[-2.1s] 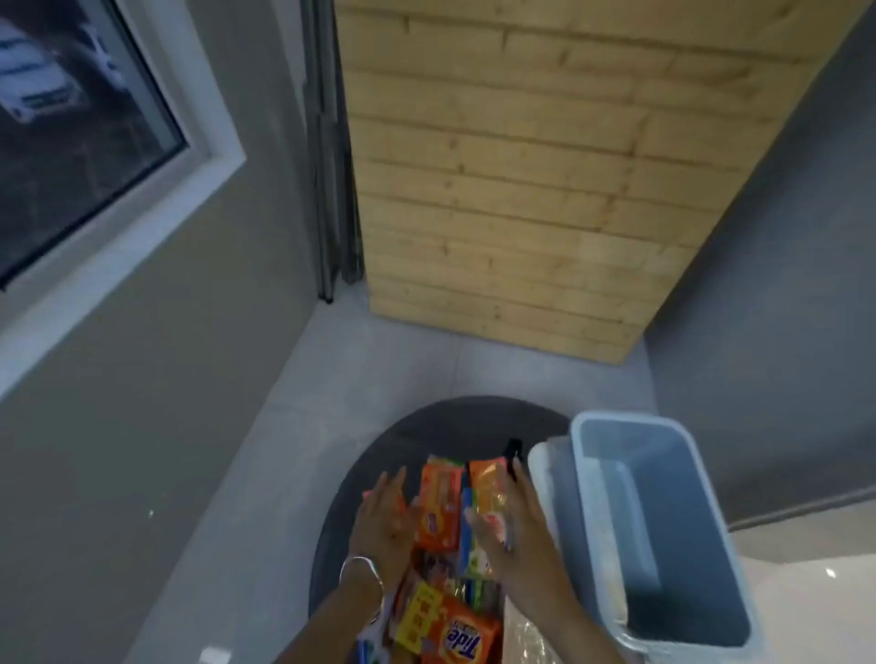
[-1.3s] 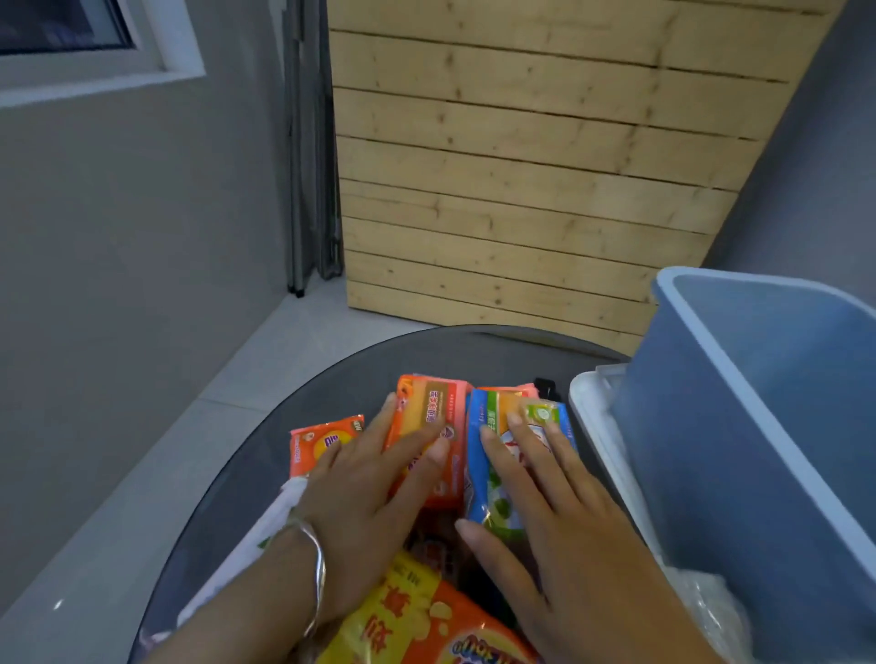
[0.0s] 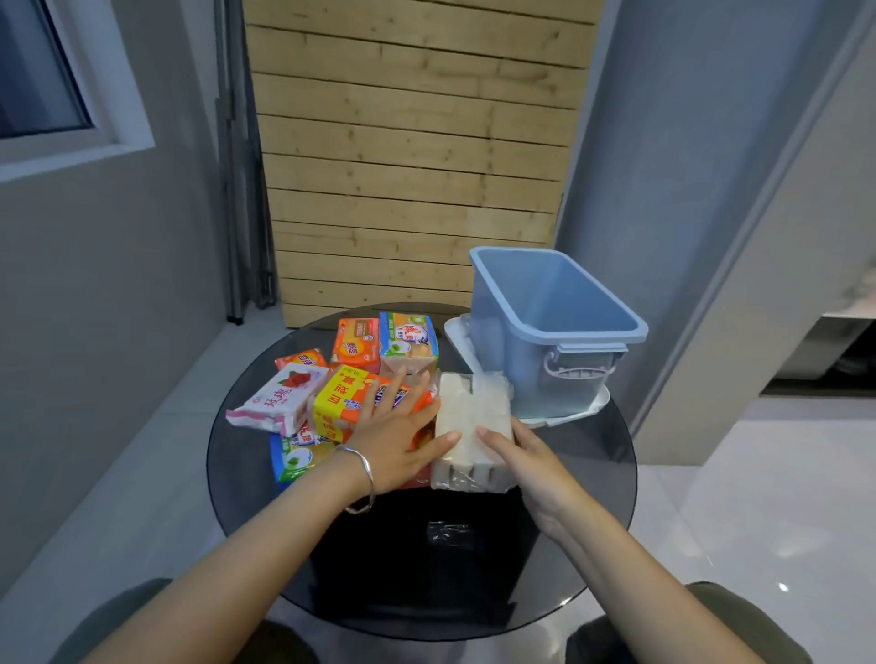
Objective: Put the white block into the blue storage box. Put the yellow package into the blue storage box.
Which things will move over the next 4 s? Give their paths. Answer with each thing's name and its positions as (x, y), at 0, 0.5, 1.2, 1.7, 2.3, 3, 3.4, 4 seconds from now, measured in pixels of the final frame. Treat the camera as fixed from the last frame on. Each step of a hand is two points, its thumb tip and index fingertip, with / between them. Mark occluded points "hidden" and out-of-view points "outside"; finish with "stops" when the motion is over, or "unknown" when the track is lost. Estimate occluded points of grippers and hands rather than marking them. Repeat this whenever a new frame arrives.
white wrapped soap block: (472, 431) (485, 449) (593, 228) (517, 315) (511, 320) (522, 324) stops
yellow and orange Tide package: (359, 404) (359, 404) (359, 404) (359, 404) (359, 404) (359, 404) (359, 404) (382, 413)
left hand: (453, 436)/(445, 396) (453, 437)/(460, 410) (493, 260)/(491, 257) (501, 292)/(502, 278) (500, 290)/(501, 278) (503, 302)/(506, 291) (459, 322)/(454, 299) (381, 443)/(376, 376)
right hand: (479, 434)/(478, 414) (484, 441)/(482, 456) (593, 228)/(572, 241) (510, 309)/(509, 325) (503, 363)/(513, 347) (524, 325)/(528, 313) (535, 281)/(522, 270) (404, 412)/(398, 392)

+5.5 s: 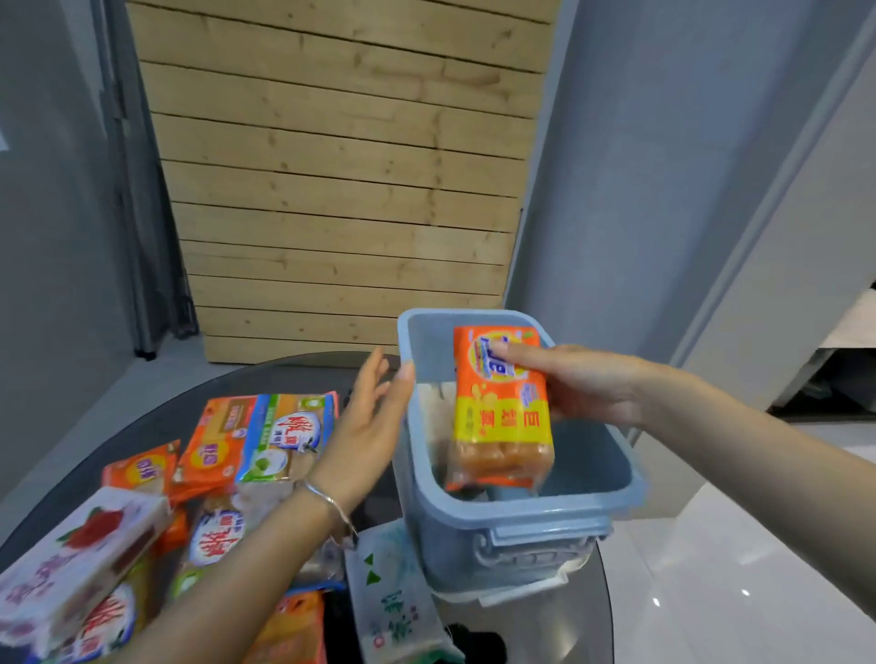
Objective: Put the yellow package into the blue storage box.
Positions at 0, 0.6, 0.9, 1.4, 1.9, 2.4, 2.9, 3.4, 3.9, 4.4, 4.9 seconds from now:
white wrapped soap block: (437, 418) (437, 418) (437, 418) (437, 418) (437, 418) (454, 398) (473, 367) (449, 357) (476, 307) (481, 305) (488, 335)
yellow and orange Tide package: (500, 405) (476, 459) (471, 465) (468, 470) (479, 468) stops
blue storage box: (509, 452) (509, 452) (509, 452) (509, 452) (509, 452) (509, 452) (536, 443) (497, 435) (519, 463) (509, 462) (509, 462)
left hand: (418, 371)/(396, 338) (430, 409)/(414, 360) (433, 411)/(421, 365) (430, 408)/(418, 365) (434, 409)/(418, 362) (432, 415)/(423, 366) (458, 442)/(444, 370) (406, 383)/(368, 322) (446, 381)/(424, 348) (479, 301)/(457, 291) (443, 359)/(409, 312)
right hand: (495, 353)/(478, 379) (458, 434)/(457, 471) (452, 443)/(448, 472) (453, 507)/(468, 512) (449, 422)/(488, 432) (419, 426)/(454, 423) (453, 393)/(485, 390) (433, 390)/(467, 367) (467, 360)/(505, 290) (480, 360)/(497, 268) (487, 365)/(487, 327)

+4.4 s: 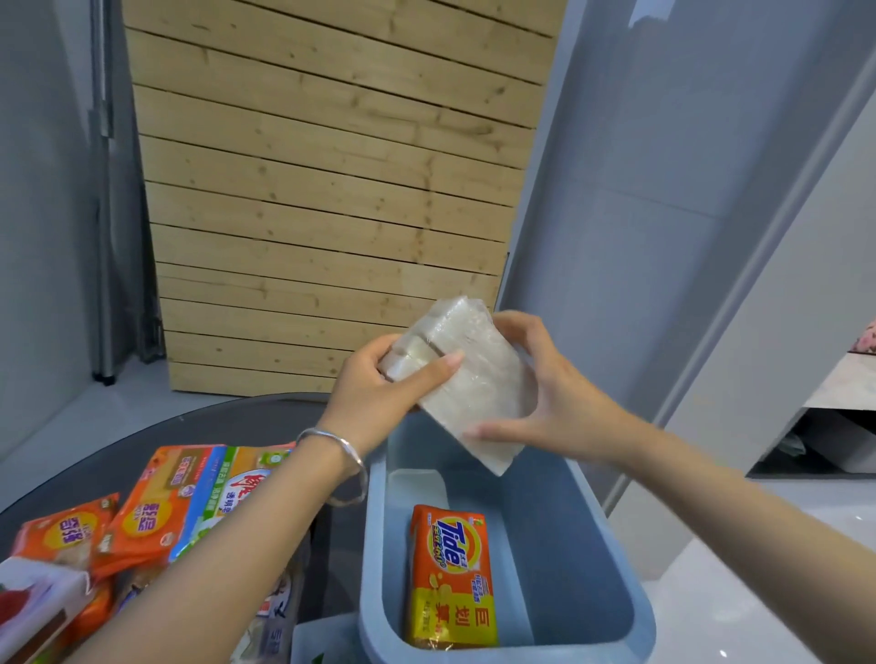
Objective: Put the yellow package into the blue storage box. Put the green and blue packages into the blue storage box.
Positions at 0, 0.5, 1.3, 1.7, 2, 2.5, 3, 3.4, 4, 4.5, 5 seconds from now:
white wrapped soap block: (465, 381) (474, 408) (418, 462) (432, 464) stops
yellow and orange Tide package: (452, 578) (452, 578) (452, 578) (427, 570) (418, 542) stops
thick green and blue soap package: (235, 490) (235, 490) (235, 490) (235, 490) (235, 490) (238, 515) (252, 509) (401, 388) (490, 469) (503, 514) (492, 537)
left hand: (462, 364)/(440, 347) (421, 418)/(388, 363) (389, 443)/(392, 379) (391, 441)/(401, 381) (400, 428)/(402, 381) (221, 590)/(242, 435) (269, 568)/(276, 415) (439, 488)/(390, 287) (428, 440)/(388, 352) (405, 460)/(385, 393) (408, 461)/(389, 392)
right hand: (461, 429)/(483, 325) (468, 428)/(470, 383) (426, 492)/(450, 459) (401, 621)/(447, 522) (396, 571)/(433, 499) (401, 475)/(412, 456) (378, 480)/(394, 447) (374, 388)/(393, 354) (464, 451)/(488, 398) (465, 482)/(497, 446) (449, 527)/(471, 470)

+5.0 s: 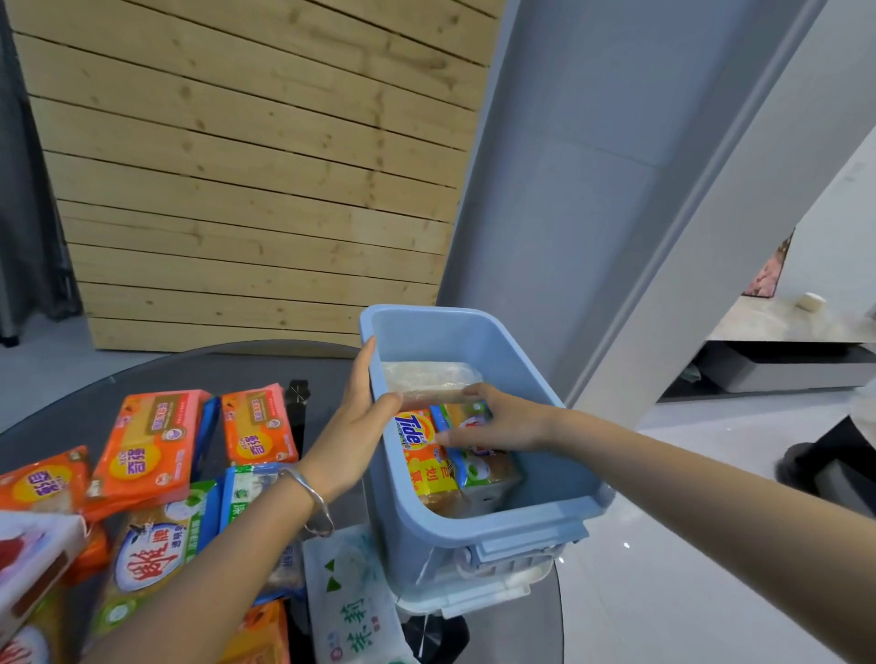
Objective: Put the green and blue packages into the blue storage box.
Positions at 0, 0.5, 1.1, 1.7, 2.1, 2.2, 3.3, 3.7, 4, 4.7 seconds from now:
pale green and blue soap package: (256, 507) (256, 507) (256, 507) (255, 537) (250, 522) (249, 522) (446, 376) (480, 467) (461, 501) hidden
white rose-print soap package: (33, 561) (33, 561) (33, 561) (17, 574) (75, 548) (82, 546) (52, 584) stops
left hand: (401, 389)/(377, 327) (396, 388)/(387, 330) (227, 413)/(235, 372) (41, 622)/(9, 556) (94, 575)/(36, 503) (100, 572)/(41, 499) (405, 350)/(405, 338) (337, 350)/(361, 341) (322, 378)/(356, 365) (217, 399)/(247, 395)
right hand: (437, 445)/(449, 399) (432, 492)/(393, 427) (358, 370)/(349, 308) (221, 576)/(234, 534) (210, 544)/(244, 518) (215, 548)/(256, 506) (470, 368)/(436, 363) (481, 465)/(471, 452) (472, 505)/(463, 486) (449, 415)/(455, 405)

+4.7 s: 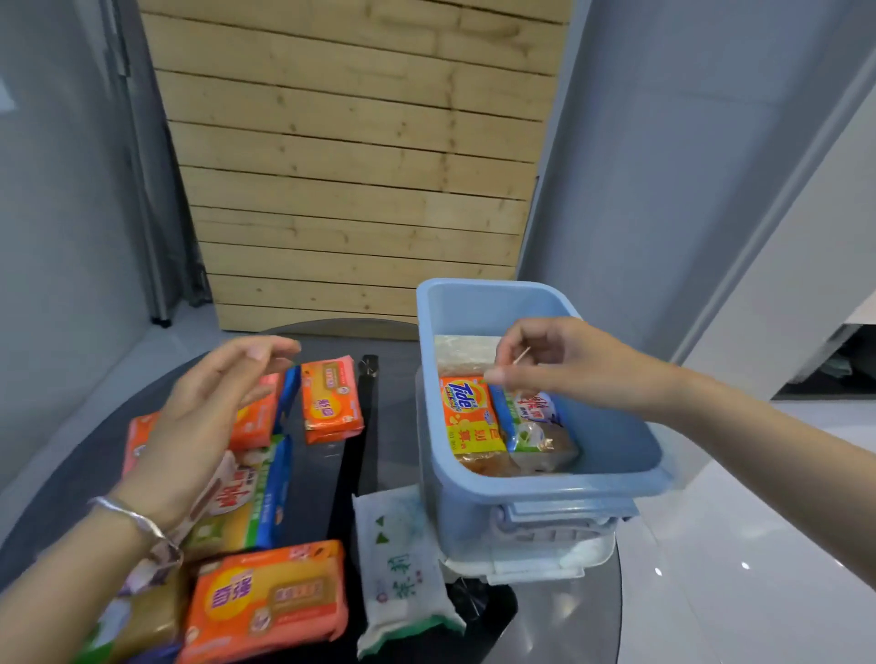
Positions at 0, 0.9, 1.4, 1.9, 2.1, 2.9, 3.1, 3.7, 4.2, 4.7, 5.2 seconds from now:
pale green and blue soap package: hidden hidden hidden hidden hidden (473, 464) (473, 464) (473, 464) (491, 465) (507, 466) (481, 342)
amber green and blue soap package: (239, 498) (239, 498) (239, 499) (376, 352) (502, 321) (554, 439) (530, 457) (553, 397) (574, 370) (600, 336) (531, 457)
white rose-print soap package: (199, 504) (209, 457) (236, 445) (184, 522) stops
left hand: (272, 353)/(301, 353) (184, 494)/(164, 452) (189, 477)/(162, 450) (253, 426)/(236, 372) (395, 355)/(406, 332) (505, 355)/(486, 381) (498, 352)/(487, 376) (508, 400)/(499, 405) unknown
right hand: (483, 379)/(495, 371) (246, 475)/(274, 475) (203, 495)/(239, 487) (361, 356)/(376, 335) (518, 312)/(492, 291) (566, 449)/(533, 408) (534, 469)/(508, 430) (577, 428)/(548, 384) unknown

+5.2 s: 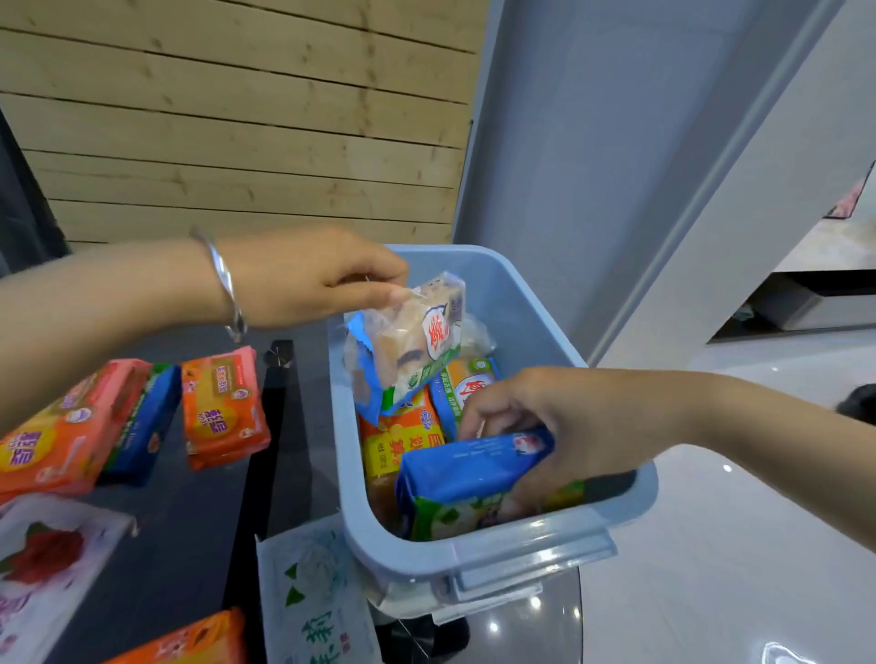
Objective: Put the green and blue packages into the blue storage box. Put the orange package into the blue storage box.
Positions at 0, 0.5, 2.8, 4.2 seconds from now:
pale green and blue soap package: (408, 342) (424, 366) (491, 496) hidden
amber green and blue soap package: (482, 482) (484, 521) (484, 521) hidden
orange soap package: (185, 643) (185, 643) (185, 643) (214, 640)
left hand: (418, 299)/(376, 316) (423, 317)/(385, 338) (422, 452)/(409, 444) outside/(144, 591)
right hand: (496, 507)/(469, 465) (451, 399)/(447, 452) (470, 446)/(454, 503) outside/(285, 589)

